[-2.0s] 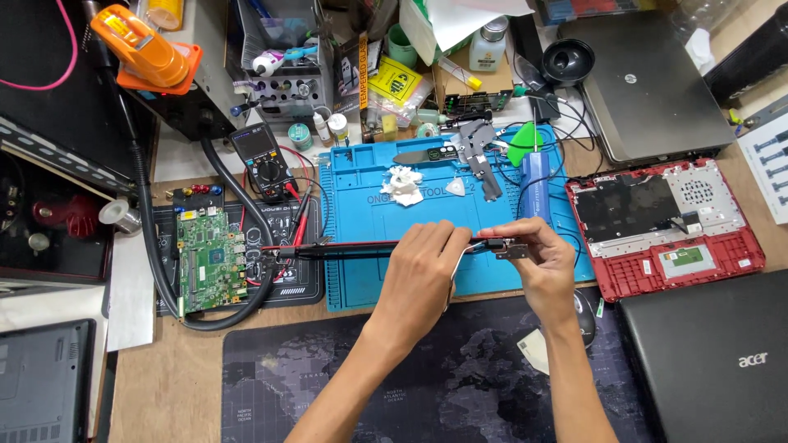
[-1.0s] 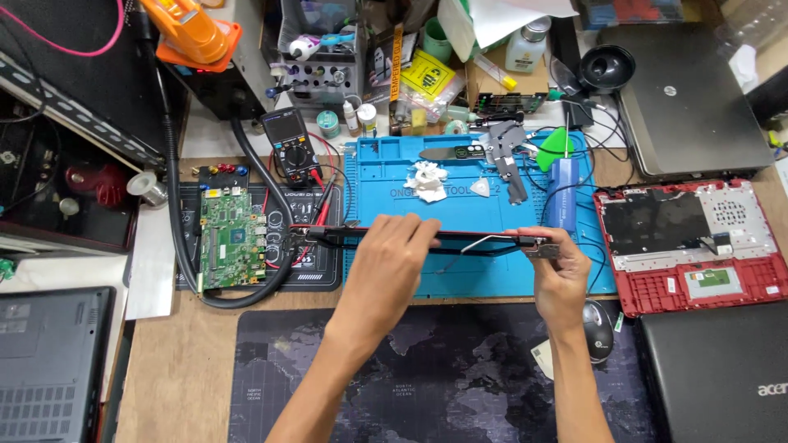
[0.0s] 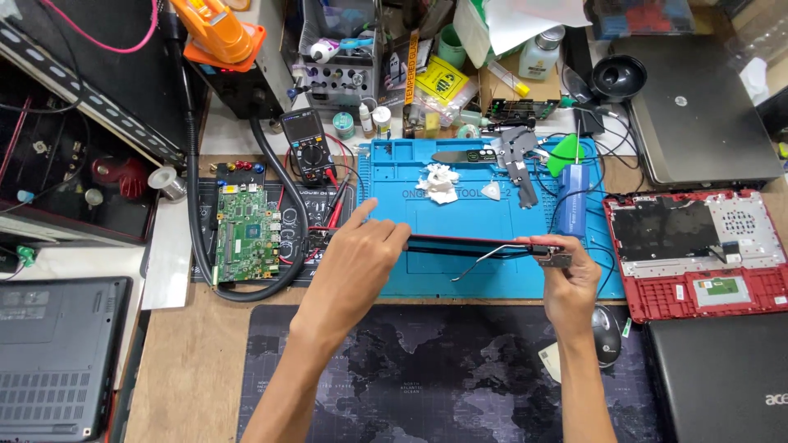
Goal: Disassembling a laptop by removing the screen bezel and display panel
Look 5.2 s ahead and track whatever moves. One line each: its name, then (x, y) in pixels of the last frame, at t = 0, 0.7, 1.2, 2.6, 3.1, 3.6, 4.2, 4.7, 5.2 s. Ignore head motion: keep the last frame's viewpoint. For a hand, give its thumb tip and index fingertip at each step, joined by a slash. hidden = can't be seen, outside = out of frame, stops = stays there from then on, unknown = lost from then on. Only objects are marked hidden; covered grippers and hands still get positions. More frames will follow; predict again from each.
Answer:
Acer laptop display assembly with black bezel and red lid: (443, 245) (436, 237) (439, 237) (432, 229) (430, 229) (429, 234) (425, 225) stops
left hand: (392, 243)/(399, 237) (356, 232)/(353, 198) (318, 227)/(336, 219) (342, 235)/(347, 222) (340, 246)/(340, 228) (339, 245)/(342, 229) (339, 246)/(341, 230) (345, 245)/(345, 223) (344, 246)/(343, 224)
right hand: (534, 246)/(534, 240) (543, 241)/(546, 235) (541, 241)/(547, 234) (525, 251)/(523, 230) (515, 255)/(516, 232) stops

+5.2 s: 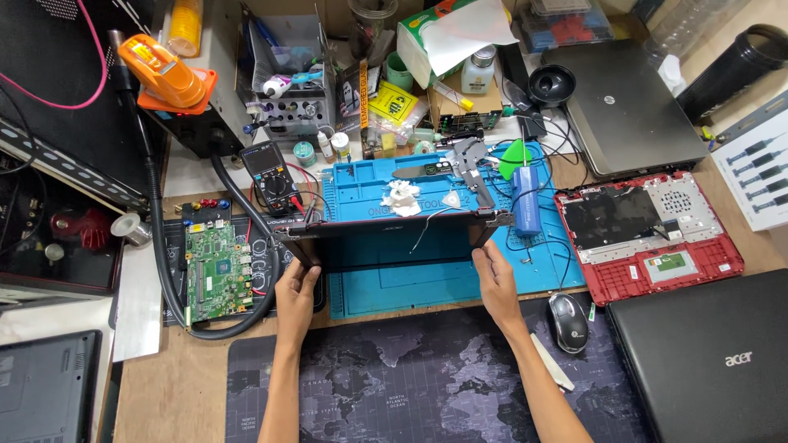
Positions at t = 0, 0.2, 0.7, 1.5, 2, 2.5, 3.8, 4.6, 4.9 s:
Acer laptop display assembly with black bezel and red lid: (393, 241) (394, 246) (398, 281) (393, 281) (402, 260) (393, 254) (388, 246) (388, 237) (389, 237)
left hand: (314, 269)/(310, 247) (314, 269)/(313, 250) (317, 333)/(304, 306) (289, 317)/(306, 307) (318, 297)/(305, 269) (462, 263)/(460, 247) (427, 242)/(426, 243) (393, 238)/(398, 236) (381, 241)/(392, 237)
right hand: (482, 259)/(477, 240) (481, 256)/(475, 238) (493, 296)/(477, 281) (506, 296)/(485, 282) (496, 263)/(499, 255) (497, 248)/(499, 244) (490, 231)/(487, 231) (491, 222)/(487, 222) (491, 222)/(488, 222)

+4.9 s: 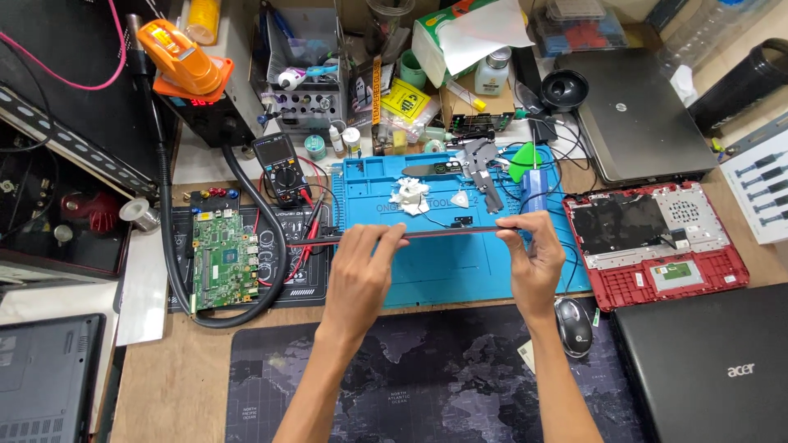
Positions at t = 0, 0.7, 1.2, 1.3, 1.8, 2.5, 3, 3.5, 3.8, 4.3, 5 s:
Acer laptop display assembly with black bezel and red lid: (401, 235) (412, 233) (411, 231) (411, 231) (400, 229) (402, 223) (404, 227) (408, 248) (409, 263) (405, 298) (414, 302)
left hand: (394, 239)/(405, 234) (374, 238)/(376, 231) (338, 238)/(345, 234) (341, 238)/(347, 235) (306, 231)/(308, 230) (323, 231)/(320, 226) (331, 238)/(329, 234) (330, 246)/(331, 247) (333, 256)/(330, 251) (319, 278)/(333, 264) (323, 279)/(326, 269)
right hand: (505, 224)/(501, 224) (504, 223)/(502, 224) (505, 220)/(503, 220) (506, 220)/(503, 219) (504, 215)/(503, 215) (502, 202)/(501, 201) (502, 213)/(503, 211) (485, 238)/(484, 236) (502, 252)/(495, 238) (494, 292)/(490, 275) (495, 291)/(495, 277)

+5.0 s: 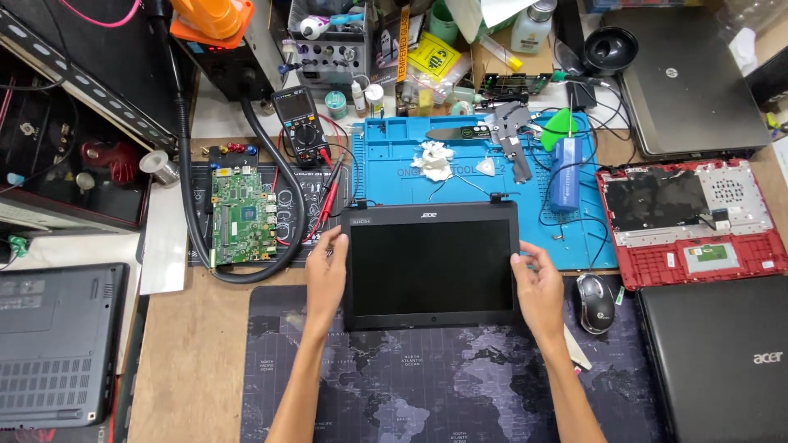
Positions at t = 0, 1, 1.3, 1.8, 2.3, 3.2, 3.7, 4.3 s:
red laptop palmrest with keyboard backplate and touchpad: (692, 224) (692, 224) (692, 224) (692, 224) (692, 224) (694, 214) (711, 216) (622, 252)
left hand: (342, 238)/(345, 229) (374, 248)/(363, 223) (374, 248)/(364, 225) (385, 255)/(370, 228) (623, 294)/(630, 270) (664, 240)/(634, 222) (681, 235)/(665, 211) (540, 250)/(540, 230)
right hand: (516, 261)/(517, 247) (498, 193)/(493, 194) (501, 189)/(493, 194) (544, 240)/(543, 221) (684, 282)/(730, 272) (689, 279)/(716, 258) (764, 304)/outside (728, 309)/(737, 287)

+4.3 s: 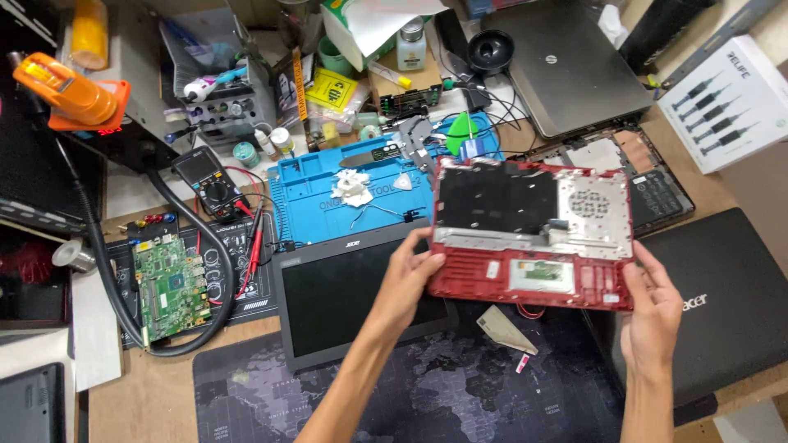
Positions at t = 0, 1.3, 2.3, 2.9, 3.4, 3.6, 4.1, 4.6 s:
red laptop palmrest with keyboard backplate and touchpad: (533, 234) (366, 287) (362, 287) (356, 289) (362, 286) (360, 286) (361, 270) (359, 271)
left hand: (444, 255)/(444, 235) (265, 327)/(256, 297) (291, 368)/(285, 354) (290, 282)/(288, 283) (285, 246)/(294, 246) (290, 231)/(285, 242) (288, 227)/(286, 232) (270, 232)/(286, 223)
right hand: (628, 267)/(634, 244) (451, 281)/(447, 261) (450, 334)/(453, 314) (383, 336)/(391, 315) (350, 358)/(352, 328) (349, 356)/(353, 331) (356, 340)/(361, 318) (355, 341)/(361, 317)

